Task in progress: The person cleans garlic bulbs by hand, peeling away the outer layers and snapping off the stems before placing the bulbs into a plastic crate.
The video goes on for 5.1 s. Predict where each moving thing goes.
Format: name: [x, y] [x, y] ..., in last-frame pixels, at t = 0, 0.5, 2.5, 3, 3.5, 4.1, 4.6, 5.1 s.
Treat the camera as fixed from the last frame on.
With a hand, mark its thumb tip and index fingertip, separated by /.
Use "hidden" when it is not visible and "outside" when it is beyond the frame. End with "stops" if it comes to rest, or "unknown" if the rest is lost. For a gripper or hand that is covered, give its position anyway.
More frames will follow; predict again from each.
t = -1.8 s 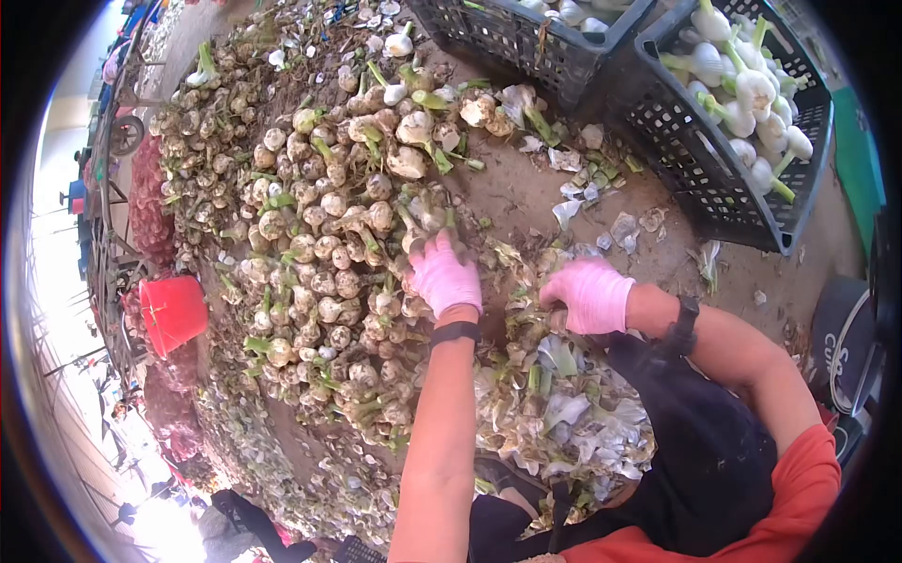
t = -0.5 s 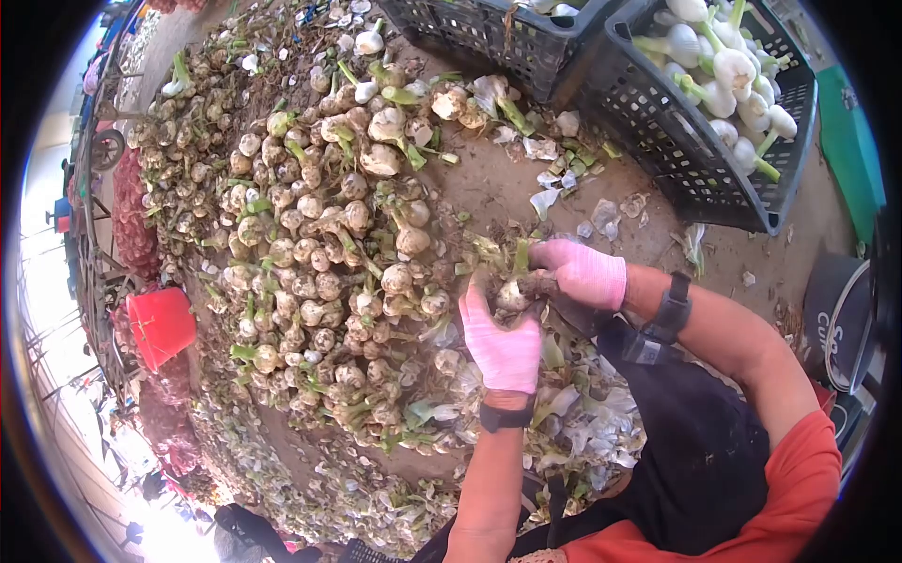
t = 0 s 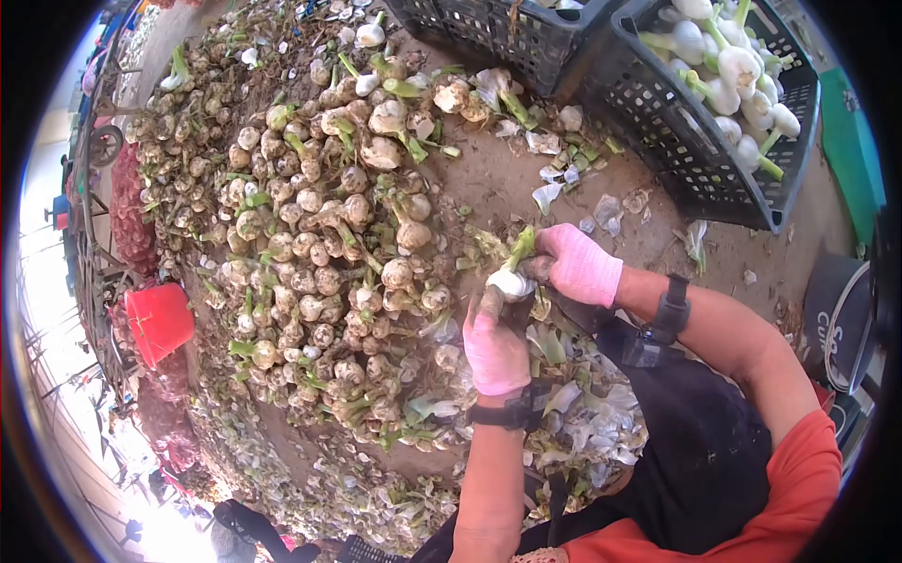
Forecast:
garlic bulb with green stem: [509, 286] [513, 296] [468, 69] hidden hidden hidden hidden hidden
garlic bulb with green stem: [397, 273] [397, 273] hidden [394, 274] [488, 287] [503, 293] [500, 291] [495, 291]
left hand: [494, 289]/[498, 271] [511, 301]/[497, 272] [391, 141]/[423, 114] [418, 285]/[390, 259] [483, 285]/[460, 263] [530, 306]/[482, 273] [530, 302]/[478, 268] [470, 291]/[478, 269]
right hand: [530, 269]/[522, 264] [532, 264]/[521, 254] [548, 271]/[529, 250] [536, 290]/[519, 266] [513, 287]/[495, 254] [505, 281]/[496, 270] [531, 270]/[510, 251] [534, 277]/[507, 263]

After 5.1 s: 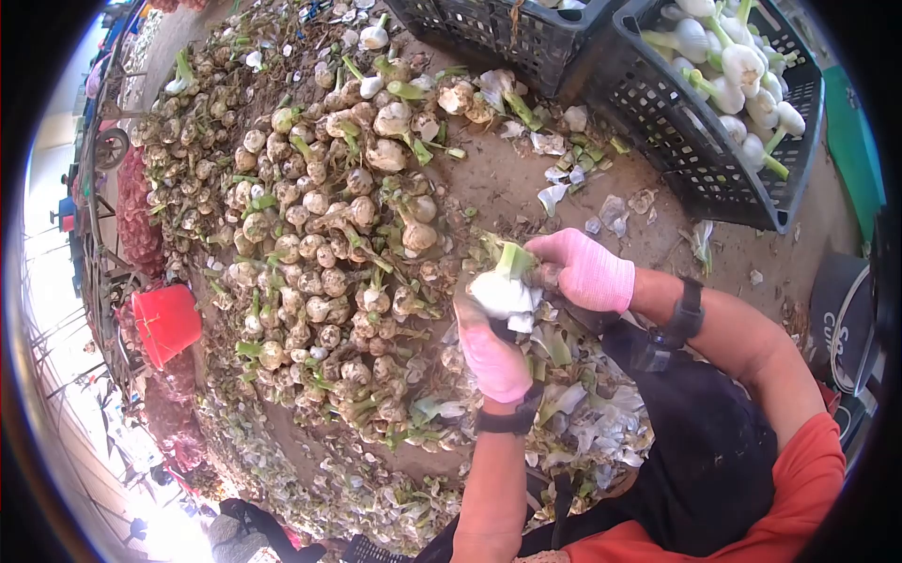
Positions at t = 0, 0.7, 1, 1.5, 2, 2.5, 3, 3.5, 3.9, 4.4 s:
garlic bulb with green stem: [499, 293] [488, 308] [524, 302] [520, 311] [533, 342] [515, 285] [539, 258] hidden hidden hidden
garlic bulb with green stem: [406, 301] [406, 301] [406, 301] [406, 301] [406, 301] [406, 301] [398, 298] [483, 301] [505, 301] [505, 300]
left hand: [474, 293]/[482, 271] [517, 308]/[488, 285] [542, 328]/[510, 292] [538, 331]/[499, 289] [497, 332]/[503, 289] [470, 294]/[461, 285] [413, 318]/[404, 287] [505, 312]/[474, 283] [531, 312]/[484, 286] [522, 309]/[482, 284]
right hand: [538, 279]/[511, 265] [537, 282]/[517, 272] [543, 250]/[529, 237] [553, 281]/[526, 265] [553, 266]/[541, 258] [534, 299]/[507, 265] [540, 249]/[524, 239] [502, 301]/[492, 271] [500, 293]/[499, 276] [521, 282]/[511, 277]

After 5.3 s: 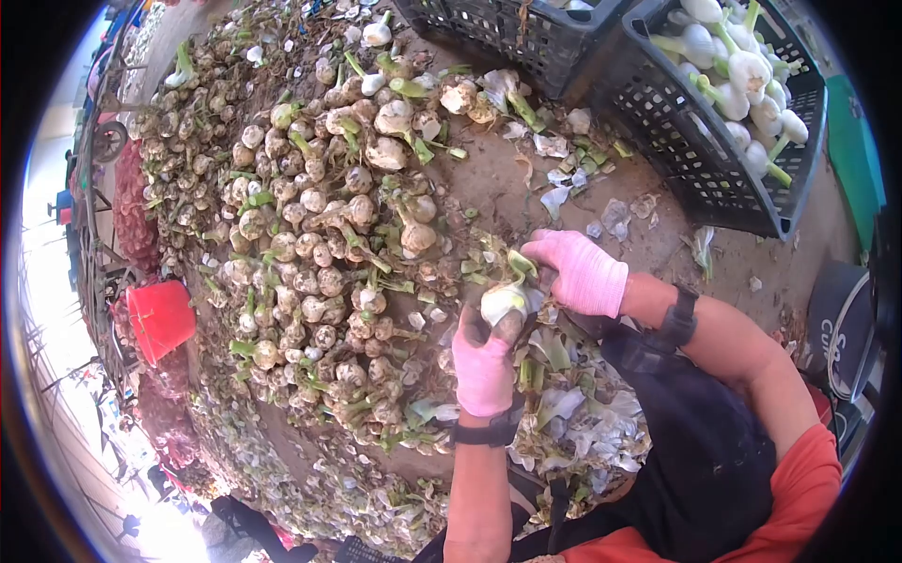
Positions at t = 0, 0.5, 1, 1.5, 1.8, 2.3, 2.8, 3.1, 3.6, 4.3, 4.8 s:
garlic bulb with green stem: [503, 305] [508, 306] [527, 310] [522, 316] [529, 329] [523, 318] [538, 345] [536, 332] [557, 339] [519, 242] hidden
left hand: [516, 315]/[500, 289] [529, 322]/[497, 283] [543, 329]/[513, 284] [518, 329]/[512, 295] [510, 333]/[524, 300] [517, 332]/[510, 300] [508, 342]/[538, 316] [540, 350]/[529, 311] [574, 352]/[551, 319] [444, 306]/[436, 295] [496, 329]/[480, 295]
right hand: [544, 270]/[523, 258] [560, 295]/[537, 276] [572, 254]/[542, 230] [558, 302]/[537, 279] [560, 277]/[536, 262] [562, 303]/[538, 288] [557, 288]/[541, 275] [568, 274]/[555, 264] [558, 272]/[548, 263] [531, 265]/[506, 222] [534, 281]/[530, 269]

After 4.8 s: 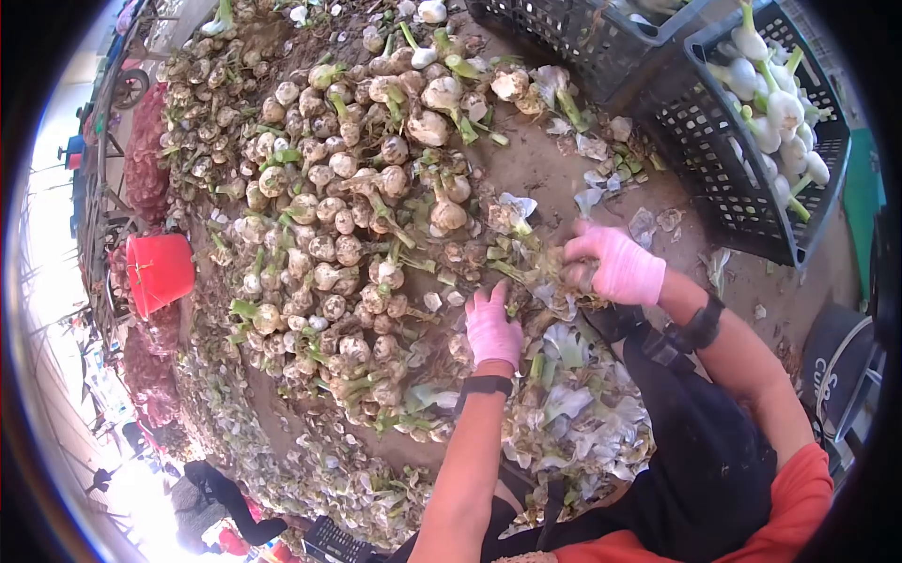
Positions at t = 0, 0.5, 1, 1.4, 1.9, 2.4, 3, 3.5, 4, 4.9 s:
garlic bulb with green stem: [505, 300] [536, 301] [541, 297] [545, 292] [542, 295] [556, 305] [539, 305] [559, 338] [549, 311] [550, 307]
left hand: [513, 320]/[503, 283] [560, 314]/[520, 283] [561, 308]/[521, 284] [569, 301]/[535, 277] [511, 289]/[545, 279] [569, 327]/[542, 277] [544, 317]/[533, 287] [527, 341]/[554, 289] [566, 318]/[523, 278] [563, 312]/[521, 275]
right hand: [569, 273]/[564, 261] [550, 303]/[536, 266] [543, 286]/[537, 280] [560, 282]/[551, 278] [575, 273]/[559, 269] [590, 243]/[570, 225] [581, 305]/[564, 284] [589, 272]/[575, 251] [594, 302]/[551, 271] [567, 321]/[539, 276]

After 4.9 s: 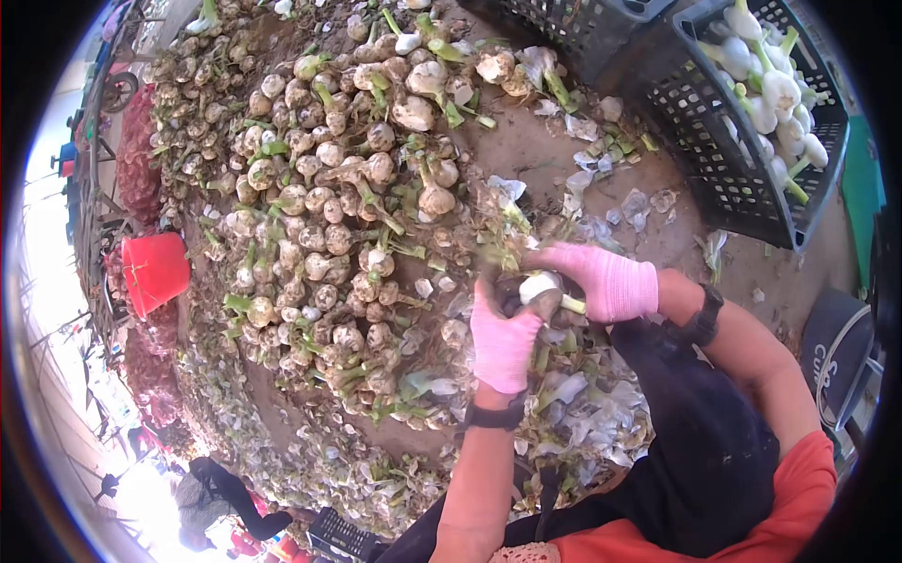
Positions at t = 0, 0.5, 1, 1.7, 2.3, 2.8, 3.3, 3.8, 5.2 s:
garlic bulb with green stem: [540, 291] [539, 120] hidden hidden hidden hidden hidden hidden hidden
garlic bulb with green stem: [455, 334] [456, 334] [475, 298] [531, 286] [532, 278] [521, 286] [540, 297] [532, 303] [510, 255]
left hand: [552, 296]/[509, 259] [468, 343]/[444, 317] [488, 316]/[458, 281] [547, 299]/[515, 275] [526, 285]/[527, 262] [522, 286]/[512, 264] [553, 313]/[520, 268] [527, 313]/[518, 286] [489, 254]/[491, 247]
right hand: [558, 305]/[527, 259] [586, 147]/[571, 123] [551, 322]/[529, 299] [531, 270]/[523, 264] [561, 256]/[550, 254] [553, 262]/[540, 259] [574, 234]/[565, 216] [567, 283]/[556, 262] [527, 283]/[500, 229]

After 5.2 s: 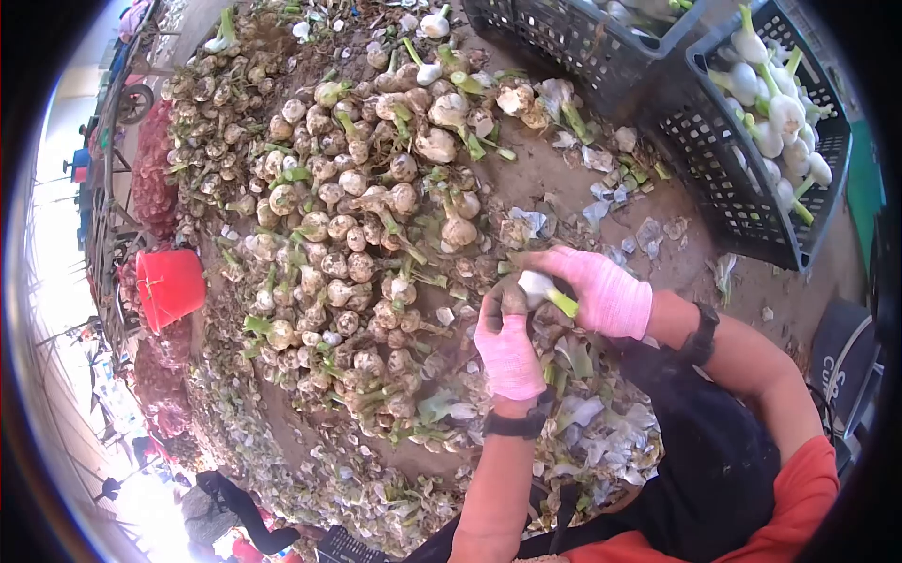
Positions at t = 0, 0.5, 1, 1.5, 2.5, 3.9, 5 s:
garlic bulb with green stem: [534, 289] [559, 164] hidden hidden hidden hidden hidden
large garlic bulb with green stem: [458, 232] [458, 232] [460, 231] [497, 277] [502, 279] [533, 306] [558, 85]
left hand: [514, 288]/[514, 280] [523, 274]/[517, 264] [480, 244]/[440, 222] [527, 291]/[490, 261] [476, 280]/[490, 258] [525, 321]/[523, 291] [483, 245]/[459, 241]
right hand: [549, 314]/[524, 264] [574, 168]/[543, 131] [532, 218]/[521, 203] [497, 266]/[485, 252] [554, 260]/[517, 240] [572, 293]/[543, 281] [583, 110]/[544, 94]

